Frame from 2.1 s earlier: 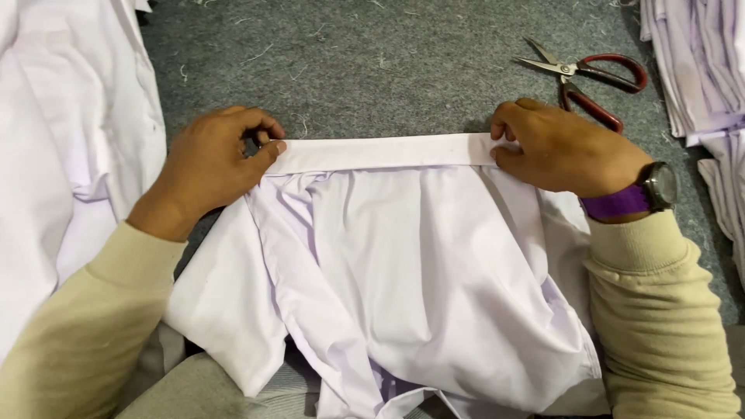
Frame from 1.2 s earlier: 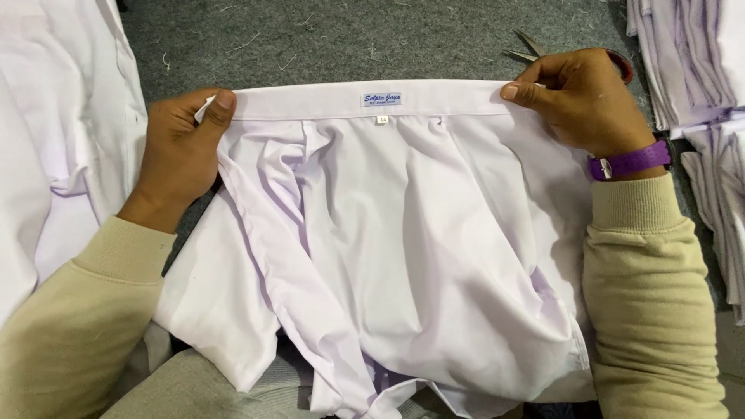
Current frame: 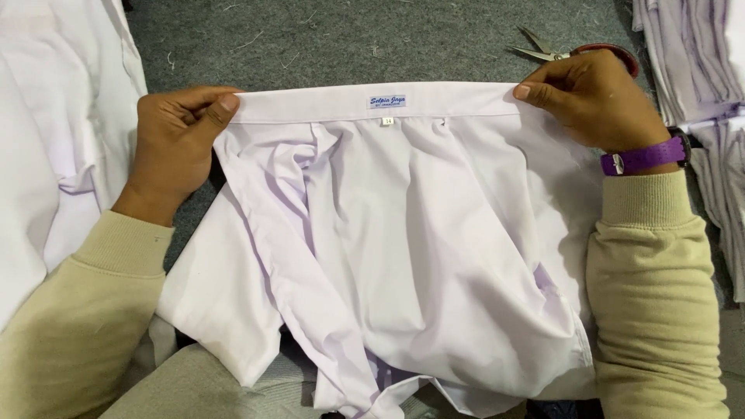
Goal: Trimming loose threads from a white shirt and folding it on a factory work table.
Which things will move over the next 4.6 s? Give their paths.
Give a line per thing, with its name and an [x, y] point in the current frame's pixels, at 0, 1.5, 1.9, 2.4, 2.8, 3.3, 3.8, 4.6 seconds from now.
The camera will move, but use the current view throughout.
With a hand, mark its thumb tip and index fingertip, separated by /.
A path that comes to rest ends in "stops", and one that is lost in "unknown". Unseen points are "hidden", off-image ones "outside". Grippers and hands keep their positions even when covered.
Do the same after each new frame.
white collared shirt: [390, 244] [389, 246] [392, 246] [392, 244] [390, 250] [391, 260] stops
left hand: [237, 97]/[245, 94] [241, 100]/[241, 98] [249, 106]/[248, 101] [267, 130]/[259, 110] [242, 143]/[246, 134] [298, 181]/[284, 132] [311, 176]/[292, 146] [305, 160]/[305, 123]
right hand: [516, 91]/[521, 106] [528, 85]/[543, 108] [529, 86]/[543, 113] [513, 114]/[520, 110] [513, 139]/[498, 112] [501, 161]/[494, 135] [440, 168]/[451, 137] [427, 155]/[420, 119]

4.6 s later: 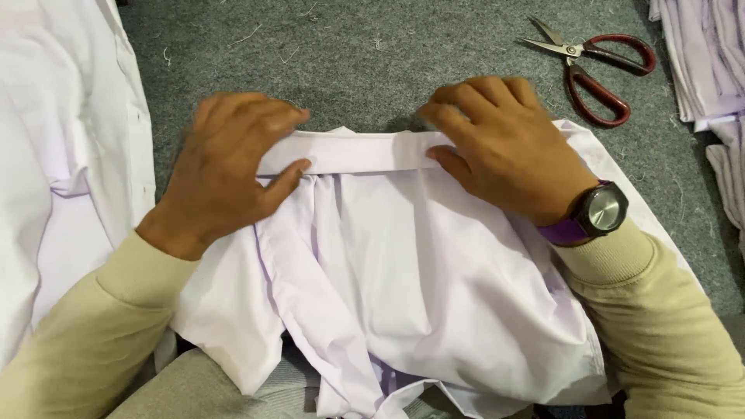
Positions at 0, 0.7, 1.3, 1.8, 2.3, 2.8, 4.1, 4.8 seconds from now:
white collared shirt: [398, 263] [395, 263] [396, 253] [397, 250] [400, 248] [397, 248] [398, 250] [394, 253]
left hand: [305, 158]/[304, 118] [317, 163]/[316, 122] [276, 126]/[277, 117] [256, 106]/[259, 105] [260, 110]/[258, 108] [255, 112]/[259, 105] [256, 119]/[258, 112] [265, 128]/[269, 111]
right hand: [432, 151]/[425, 114] [407, 148]/[389, 131] [435, 117]/[443, 112] [473, 90]/[520, 85] [486, 73]/[543, 83] [480, 75]/[536, 87] [483, 84]/[521, 87] [457, 100]/[456, 90]

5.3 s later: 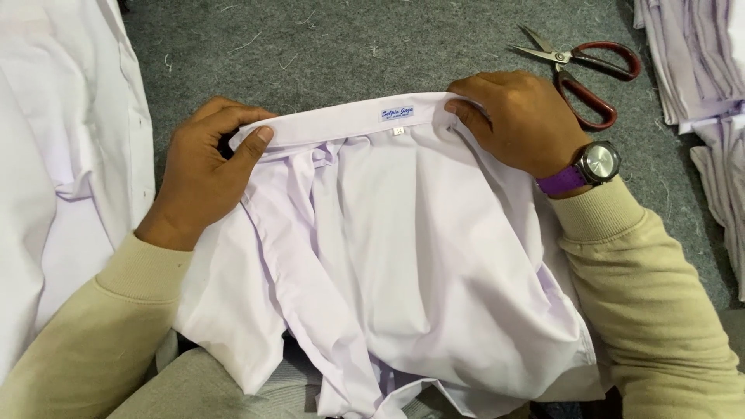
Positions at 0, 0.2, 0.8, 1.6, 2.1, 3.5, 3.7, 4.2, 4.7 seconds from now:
left hand: [268, 129]/[274, 114] [268, 129]/[274, 114] [259, 124]/[267, 115] [261, 124]/[269, 116] [262, 126]/[270, 116] [291, 166]/[284, 105] [284, 167]/[276, 95] [269, 177]/[251, 89] [270, 187]/[240, 87]
right hand: [453, 106]/[452, 95] [453, 106]/[452, 95] [457, 103]/[455, 69] [614, 381]/[670, 354] [585, 368]/[617, 327] [573, 314]/[576, 304] [566, 307]/[570, 301] [573, 299]/[579, 303] [601, 320]/[568, 303]

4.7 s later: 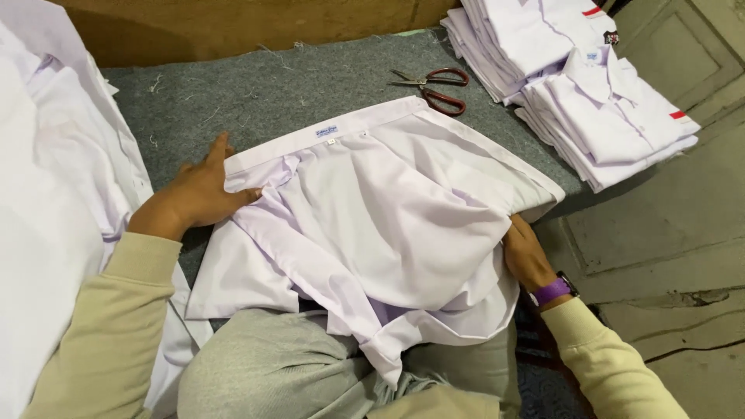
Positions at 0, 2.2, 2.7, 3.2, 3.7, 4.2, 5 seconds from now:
white collared shirt: [363, 227] [313, 142] [329, 165] [342, 185] [344, 222] [356, 221] [352, 227]
right hand: [502, 217]/[484, 221] [382, 26]/[430, 52] unknown

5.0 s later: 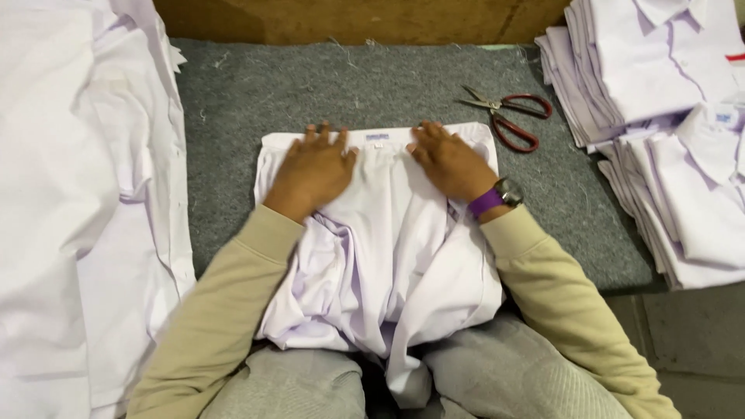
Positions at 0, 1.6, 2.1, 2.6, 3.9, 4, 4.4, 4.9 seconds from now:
white collared shirt: [375, 239] [362, 215] [365, 229] [369, 242] [370, 216] [371, 218] stops
right hand: [414, 150]/[413, 130] [362, 135]/[367, 96] [438, 116]/[441, 106] [435, 123]/[453, 107] [467, 114]/[480, 137] [465, 117]/[478, 139] [483, 105]/[479, 120] [478, 119]/[474, 124]

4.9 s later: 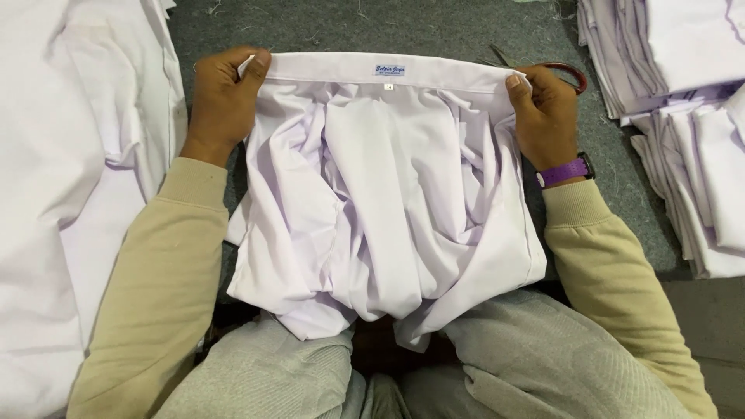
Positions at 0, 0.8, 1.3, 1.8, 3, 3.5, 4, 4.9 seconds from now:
left hand: [269, 52]/[271, 75] [277, 62]/[266, 91] [280, 67]/[284, 86] [281, 70]/[289, 77] [281, 75]/[287, 68] [282, 75]/[288, 67] [278, 72]/[281, 69] [311, 89]/[307, 79]
right hand: [512, 77]/[506, 83] [504, 83]/[510, 103] [501, 84]/[508, 108] [501, 86]/[507, 105] [498, 82]/[503, 102] [499, 84]/[501, 103] [509, 75]/[506, 84] [502, 93]/[505, 90]

